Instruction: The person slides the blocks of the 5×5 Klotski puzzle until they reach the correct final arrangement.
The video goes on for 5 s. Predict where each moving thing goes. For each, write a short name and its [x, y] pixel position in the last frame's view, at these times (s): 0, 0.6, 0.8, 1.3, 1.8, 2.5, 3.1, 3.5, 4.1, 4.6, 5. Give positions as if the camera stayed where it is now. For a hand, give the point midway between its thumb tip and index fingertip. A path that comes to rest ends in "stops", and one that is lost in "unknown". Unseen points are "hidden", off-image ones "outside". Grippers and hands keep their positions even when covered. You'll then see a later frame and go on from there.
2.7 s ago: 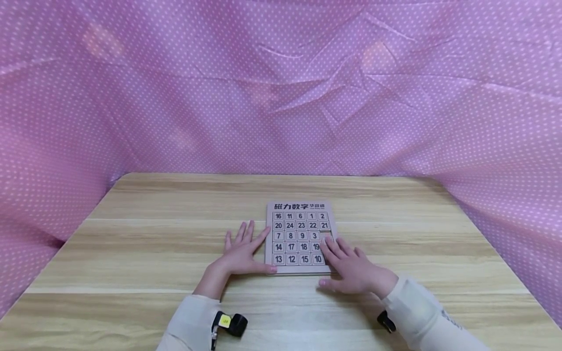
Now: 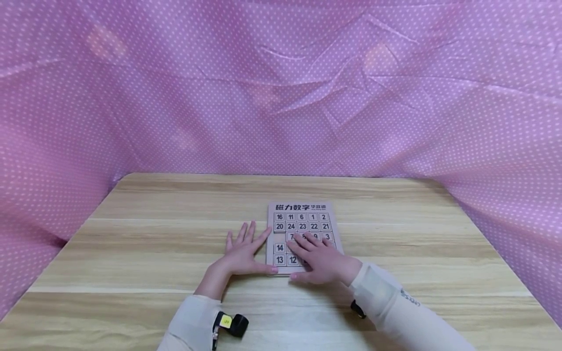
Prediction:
number tile 13: [280, 260] [280, 260] [280, 259] [280, 253] [280, 248] stops
number tile 12: [292, 260] [292, 260] [292, 260] [292, 260] [292, 260] [292, 260] [291, 260] [283, 259] stops

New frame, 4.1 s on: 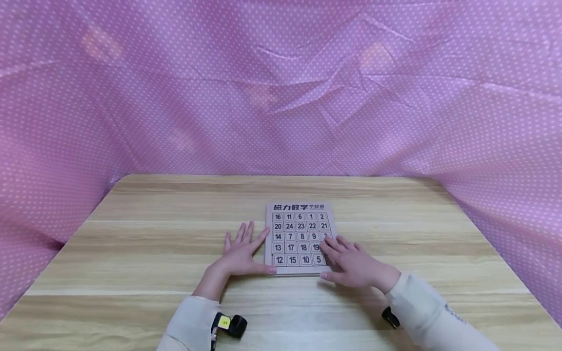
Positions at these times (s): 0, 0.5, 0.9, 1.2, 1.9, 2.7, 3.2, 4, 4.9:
number tile 3: [326, 237] [328, 239] [329, 239] [329, 240] [328, 239] [328, 243] [328, 245] stops

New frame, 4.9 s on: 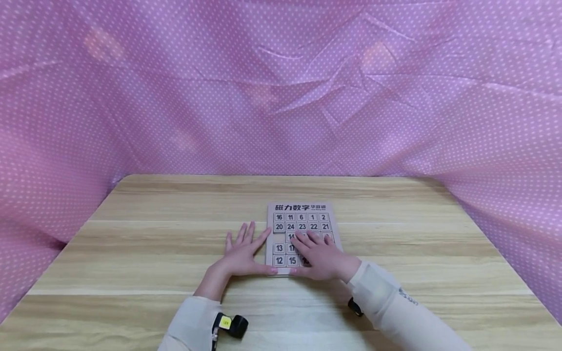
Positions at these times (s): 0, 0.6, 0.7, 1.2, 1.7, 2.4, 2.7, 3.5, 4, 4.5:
number tile 9: [323, 236] [323, 236] [323, 236] [323, 236] [323, 236] [323, 236] [323, 236] [323, 236] [334, 242] hidden
number tile 5: [321, 261] [321, 261] [321, 261] [321, 261] [321, 261] [321, 261] [312, 262] [307, 262] stops
number tile 15: [292, 260] [292, 260] [292, 260] [292, 260] [292, 260] [292, 260] [285, 262] [281, 262] stops
number tile 10: [307, 261] [307, 261] [307, 261] [307, 261] [307, 261] [307, 261] [299, 262] [294, 262] stops

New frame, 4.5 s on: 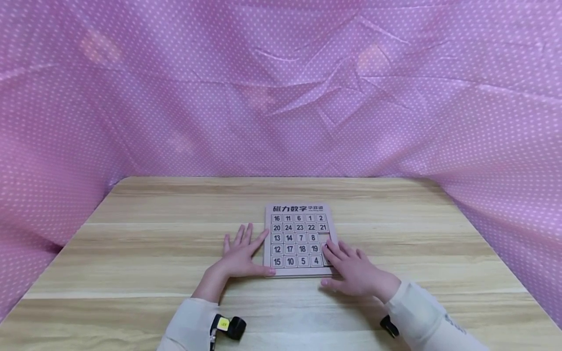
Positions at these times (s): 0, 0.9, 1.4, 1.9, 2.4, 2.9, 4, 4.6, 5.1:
number tile 3: [323, 247] [323, 247] [323, 247] [323, 247] [323, 247] [323, 247] hidden [326, 258] [319, 259]
number tile 15: [278, 261] [278, 261] [278, 261] [278, 261] [278, 261] hidden [275, 248] stops

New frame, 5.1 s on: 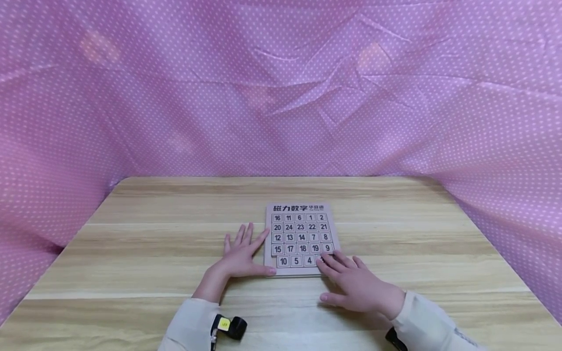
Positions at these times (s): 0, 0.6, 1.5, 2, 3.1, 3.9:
number tile 8: [325, 237] [325, 237] [326, 242] hidden [328, 248] [328, 248]
number tile 12: [278, 238] [278, 238] [278, 238] [278, 238] hidden [290, 239]
right hand: [314, 277] [312, 267] [315, 259] unknown

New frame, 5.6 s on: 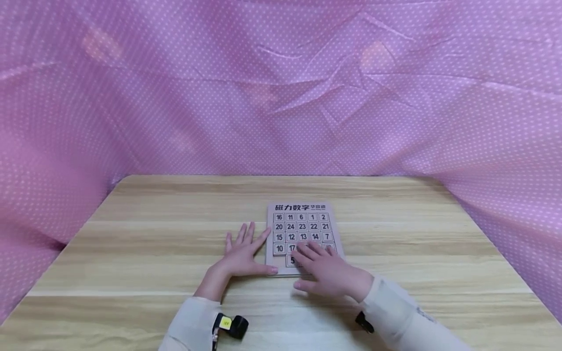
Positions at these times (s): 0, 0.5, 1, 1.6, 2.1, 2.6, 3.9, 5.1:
number tile 3: [317, 259] [317, 259] [311, 259] [303, 259] [303, 259] [303, 259] hidden hidden
number tile 4: [304, 259] [304, 259] [298, 259] [290, 259] stops
number tile 5: [292, 260] [292, 260] [285, 259] [277, 258] stops

